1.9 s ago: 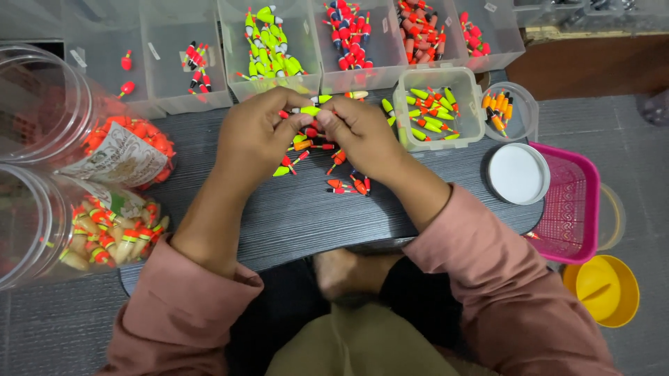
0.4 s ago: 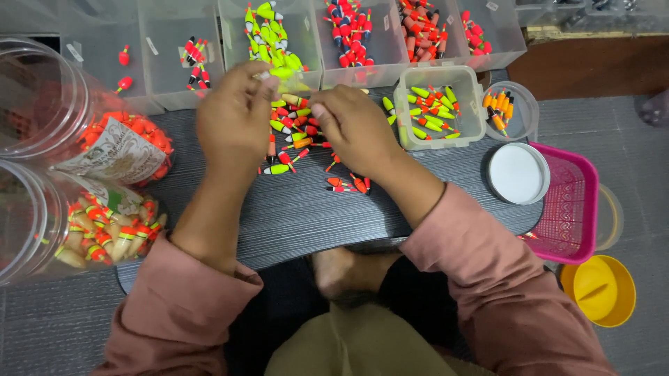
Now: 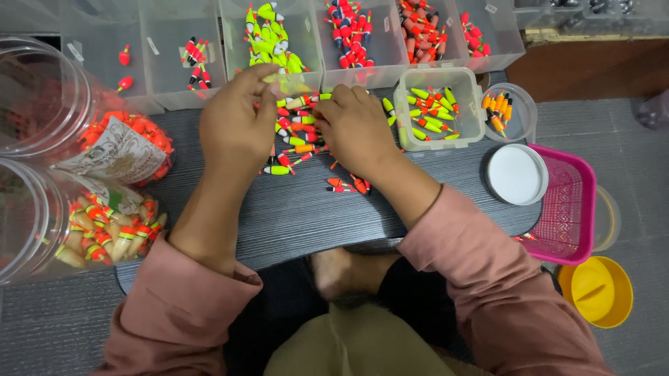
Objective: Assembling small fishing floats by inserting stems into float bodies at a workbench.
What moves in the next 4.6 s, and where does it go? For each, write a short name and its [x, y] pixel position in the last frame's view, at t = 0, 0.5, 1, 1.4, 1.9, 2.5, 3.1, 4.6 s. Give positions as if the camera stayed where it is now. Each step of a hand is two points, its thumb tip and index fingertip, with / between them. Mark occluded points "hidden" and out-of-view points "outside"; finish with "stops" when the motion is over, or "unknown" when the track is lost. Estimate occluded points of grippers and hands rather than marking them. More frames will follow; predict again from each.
yellow float with white tip: hidden [306, 111] [309, 108] [312, 105] [319, 100] hidden hidden hidden
yellow float with white tip: hidden hidden hidden hidden hidden hidden [289, 134] [307, 101]
left hand: [270, 88]/[274, 67] [304, 118]/[305, 103] [306, 109]/[313, 114] [311, 106]/[312, 96] [306, 99]/[311, 104] [254, 79]/[244, 51] [276, 131]/[275, 122] [285, 89]/[290, 102]
right hand: [317, 121]/[322, 112] [320, 106]/[318, 106] [322, 107]/[322, 125] [334, 101]/[318, 126] [335, 91]/[326, 116] [279, 157]/[271, 132] [300, 140]/[300, 127] [307, 108]/[308, 91]

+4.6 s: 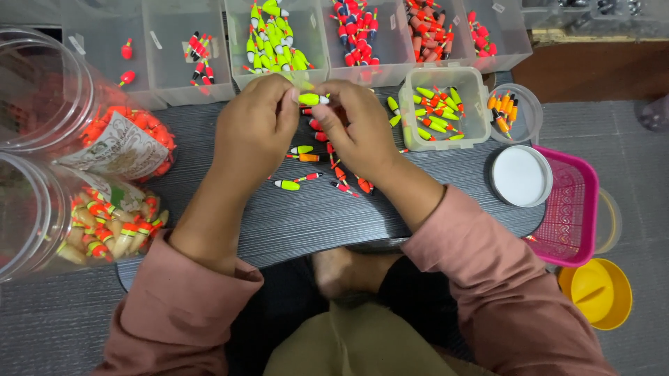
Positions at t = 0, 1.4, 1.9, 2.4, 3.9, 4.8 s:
yellow float with white tip: hidden [319, 115] [319, 115] [288, 111] [318, 95] hidden
left hand: [292, 87]/[296, 99] [289, 118]/[289, 111] [270, 108]/[275, 105] [275, 115]/[275, 110] [298, 94]/[301, 96] [250, 121]/[236, 119]
right hand: [313, 106]/[314, 89] [346, 110]/[341, 97] [324, 125]/[323, 109] [323, 122]/[320, 108] [327, 99]/[323, 94] [320, 109]/[320, 94]

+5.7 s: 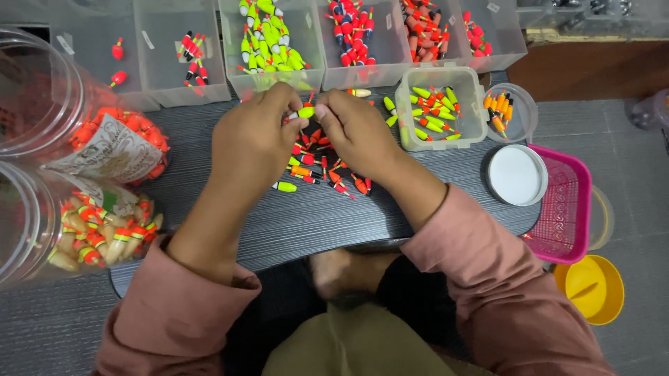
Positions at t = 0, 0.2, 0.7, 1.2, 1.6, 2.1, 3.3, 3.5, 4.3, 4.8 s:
yellow float with white tip: [304, 112] [310, 109] [310, 104] [314, 104] [314, 107] [273, 62] hidden hidden hidden hidden
yellow float with white tip: hidden hidden hidden hidden hidden hidden [311, 113] [312, 105] [313, 103] [315, 100]
left hand: [302, 123]/[292, 109] [312, 119]/[303, 103] [309, 112]/[305, 104] [302, 99]/[309, 112] [298, 98]/[310, 122] [256, 67]/[276, 71] [300, 119]/[295, 122] [297, 111]/[297, 107] [301, 100]/[301, 102] [300, 98]/[298, 101]
right hand: [318, 108]/[314, 113] [329, 99]/[321, 111] [331, 96]/[326, 110] [329, 98]/[324, 108] [331, 96]/[327, 107] [331, 99]/[321, 90] [312, 120]/[305, 106] [317, 110]/[313, 95] [321, 102]/[320, 104] [314, 109]/[314, 91]

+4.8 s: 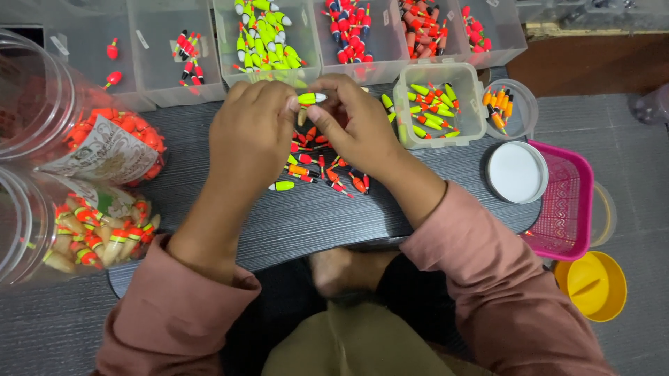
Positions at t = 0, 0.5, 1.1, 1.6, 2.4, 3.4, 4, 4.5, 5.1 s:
yellow float with white tip: hidden [258, 138] [258, 138] [281, 116] [306, 105] [317, 103] [315, 103] hidden hidden
left hand: [295, 97]/[293, 100] [235, 72]/[253, 75] [257, 140]/[235, 136] [280, 125]/[272, 129] [305, 104]/[311, 95] [310, 107]/[315, 107] [313, 114]/[307, 102] [241, 64]/[248, 86] [265, 144]/[246, 132]
right hand: [310, 108]/[310, 89] [323, 97]/[315, 92] [323, 97]/[320, 85] [318, 104]/[312, 92] [324, 103]/[319, 106] [329, 92]/[335, 105] [331, 90]/[333, 111] [320, 99]/[319, 88] [293, 143]/[276, 130]

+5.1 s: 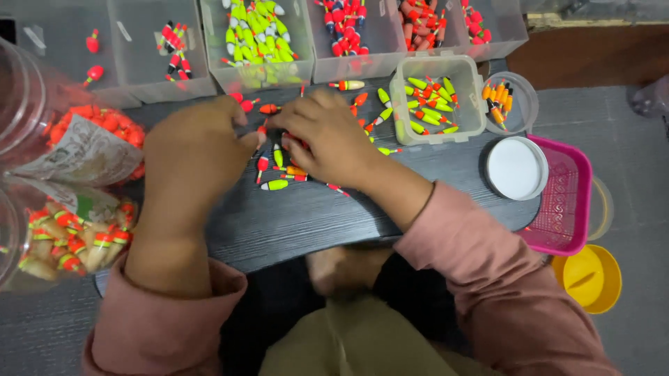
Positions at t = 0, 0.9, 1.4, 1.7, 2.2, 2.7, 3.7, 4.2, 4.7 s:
salmon float with orange band: [261, 132] [309, 96] [310, 95] [316, 96] [453, 0] hidden hidden hidden hidden
left hand: [258, 141]/[238, 128] [301, 104]/[296, 98] [300, 98]/[293, 112] [307, 101]/[300, 94] [283, 94]/[281, 80] [276, 102]/[275, 97] [304, 102]/[307, 103] [311, 107]/[301, 102] [307, 104]/[300, 98]
right hand: [287, 139]/[269, 126] [328, 88]/[325, 98] [330, 89]/[333, 97] [332, 86]/[334, 103] [468, 3]/[453, 28] [311, 105]/[302, 102] [322, 92]/[293, 78] [326, 90]/[307, 77] [324, 83]/[303, 69]

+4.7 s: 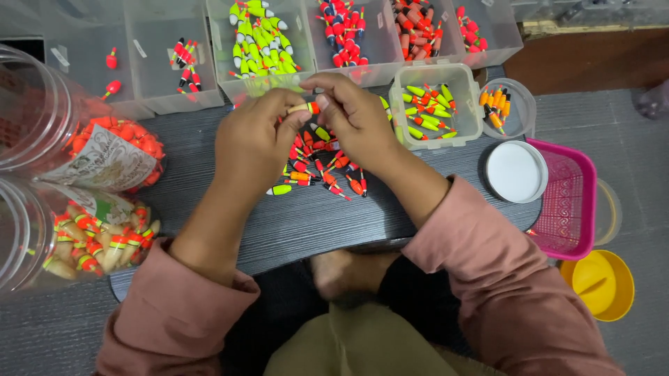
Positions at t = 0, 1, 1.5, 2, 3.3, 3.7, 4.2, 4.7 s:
orange oval float: hidden [278, 116] [278, 116] [300, 114] [296, 113] [17, 99] hidden hidden
left hand: [306, 114]/[299, 107] [231, 189]/[216, 169] [269, 101]/[267, 108] [293, 112]/[288, 114] [288, 112]/[283, 111] outside/[17, 112] [270, 132]/[268, 123] [287, 119]/[281, 122]
right hand: [322, 93]/[301, 81] [372, 59]/[369, 40] [321, 105]/[312, 85] [304, 116]/[306, 116] [305, 111]/[300, 115] [302, 142]/[301, 132] [295, 142]/[299, 122] [294, 120]/[294, 110]

